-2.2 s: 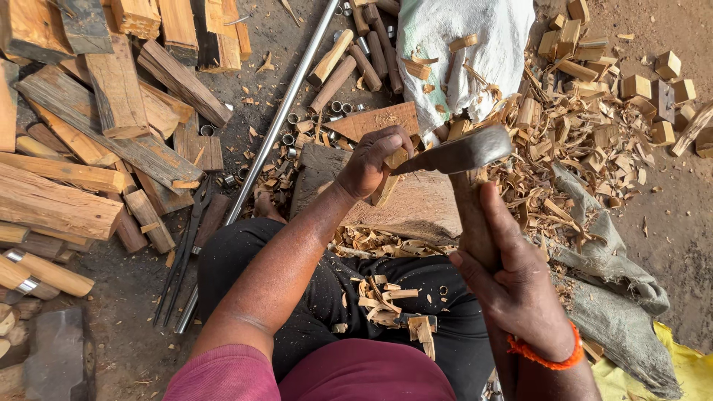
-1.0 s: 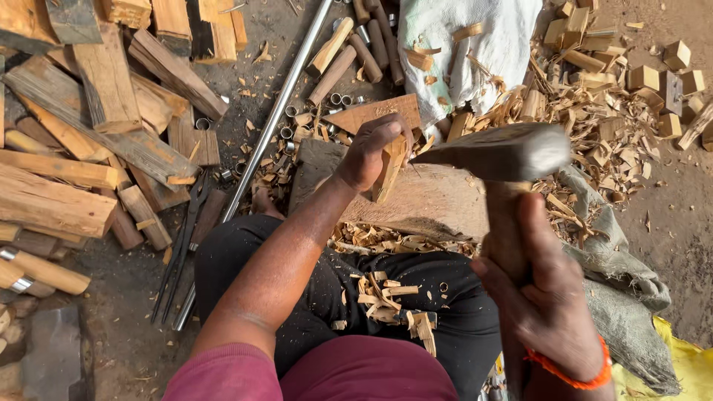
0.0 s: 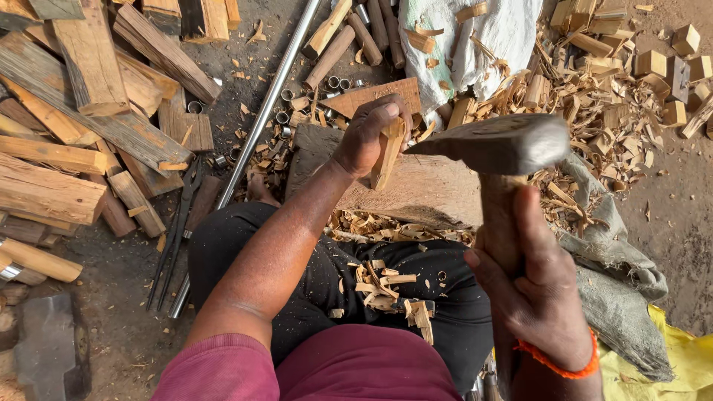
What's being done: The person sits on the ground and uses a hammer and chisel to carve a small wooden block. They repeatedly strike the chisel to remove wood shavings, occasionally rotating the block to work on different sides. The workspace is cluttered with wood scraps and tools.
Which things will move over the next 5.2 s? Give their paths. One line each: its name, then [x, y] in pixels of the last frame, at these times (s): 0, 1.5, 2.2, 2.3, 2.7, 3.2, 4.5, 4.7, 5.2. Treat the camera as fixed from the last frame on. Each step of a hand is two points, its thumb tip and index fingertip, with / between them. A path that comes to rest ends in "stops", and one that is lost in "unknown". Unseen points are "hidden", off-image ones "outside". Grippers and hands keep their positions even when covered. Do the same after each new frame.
steel adze with wooden handle: [504, 172] [479, 177] [476, 171] [497, 173] [473, 165] [476, 165] [471, 159] [425, 167] [447, 157]
small carved wooden block: [388, 154] [383, 150] [380, 151] [380, 153] [378, 149] [375, 146] [382, 152] [385, 148] [384, 145]
left hand: [392, 111]/[404, 129] [385, 99]/[400, 120] [383, 107]/[398, 127] [385, 108]/[398, 128] [379, 103]/[395, 124] [376, 99]/[389, 119] [388, 109]/[395, 132] [387, 109]/[399, 129] [388, 107]/[401, 126]
right hand: [474, 258]/[530, 195] [457, 256]/[496, 195] [457, 260]/[494, 196] [469, 257]/[520, 195] [448, 252]/[486, 183] [458, 254]/[496, 187] [453, 247]/[488, 180] [426, 246]/[440, 179] [439, 244]/[465, 173]

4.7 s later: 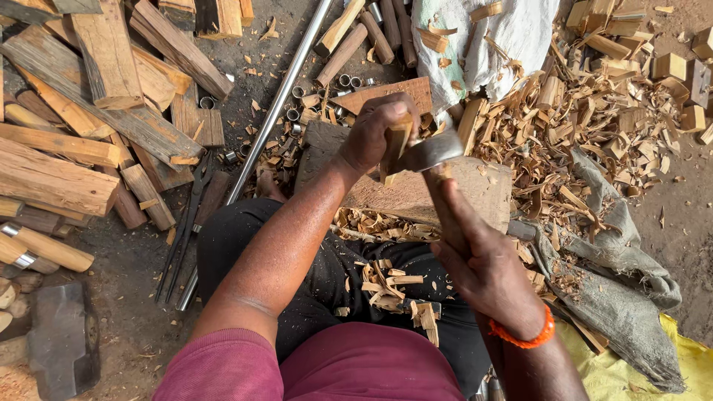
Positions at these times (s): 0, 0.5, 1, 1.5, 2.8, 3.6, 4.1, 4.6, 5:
steel adze with wooden handle: [436, 167] [458, 158] [444, 170] [470, 167] [506, 170] [424, 174] [422, 175] [425, 177] [438, 176]
left hand: [398, 108]/[410, 129] [399, 106]/[411, 126] [400, 103]/[412, 124] [398, 101]/[412, 124] [404, 114]/[410, 126] [401, 111]/[408, 123] [400, 108]/[406, 121] [395, 107]/[405, 118] [394, 97]/[407, 113]
right hand: [434, 247]/[450, 179] [447, 246]/[476, 174] [440, 257]/[460, 188] [455, 256]/[492, 192] [474, 255]/[529, 186] [427, 251]/[441, 186] [428, 249]/[436, 187] [423, 251]/[438, 185] [435, 247]/[453, 187]

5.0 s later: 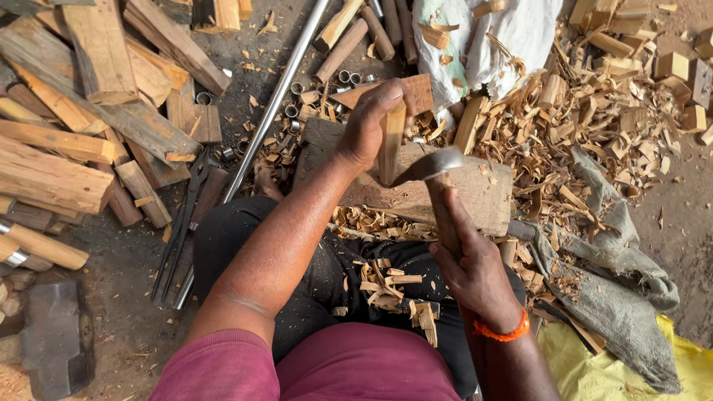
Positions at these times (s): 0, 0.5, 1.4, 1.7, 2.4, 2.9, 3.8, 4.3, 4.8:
steel adze with wooden handle: [438, 175] [501, 169] [485, 161] [426, 172] [475, 167] [448, 162] [450, 165] [469, 183] [455, 181]
small carved wooden block: [391, 143] [396, 150] [389, 145] [390, 142] [393, 145] [394, 143] [388, 143] [391, 131] [408, 62]
left hand: [394, 94]/[407, 110] [412, 114]/[412, 123] [399, 107]/[398, 116] [401, 110]/[402, 119] [412, 115]/[410, 120] [412, 114]/[409, 122] [399, 104]/[398, 111] [411, 108]/[381, 104] [373, 84]/[368, 74]
right hand: [434, 247]/[453, 186] [469, 251]/[524, 187] [461, 250]/[504, 182] [425, 248]/[443, 188] [453, 253]/[493, 189] [436, 244]/[462, 183] [439, 246]/[470, 182] [448, 248]/[482, 196] [438, 245]/[468, 195]

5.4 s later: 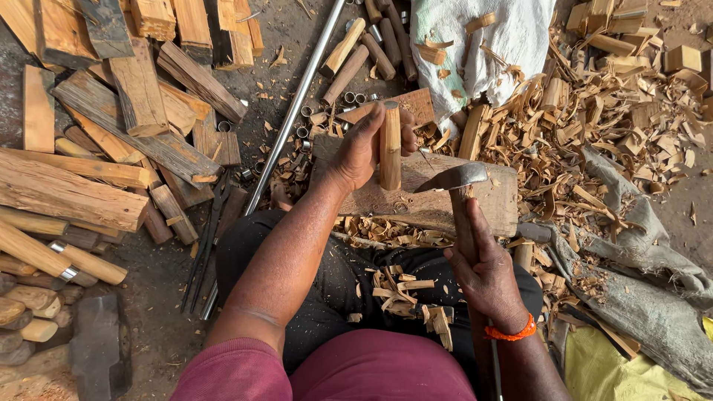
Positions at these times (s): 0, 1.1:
steel adze with wooden handle: [460, 187] [484, 181]
small carved wooden block: [390, 146] [393, 167]
left hand: [375, 109]/[409, 123] [401, 124]/[403, 146]
right hand: [449, 254]/[474, 200] [470, 267]/[499, 193]

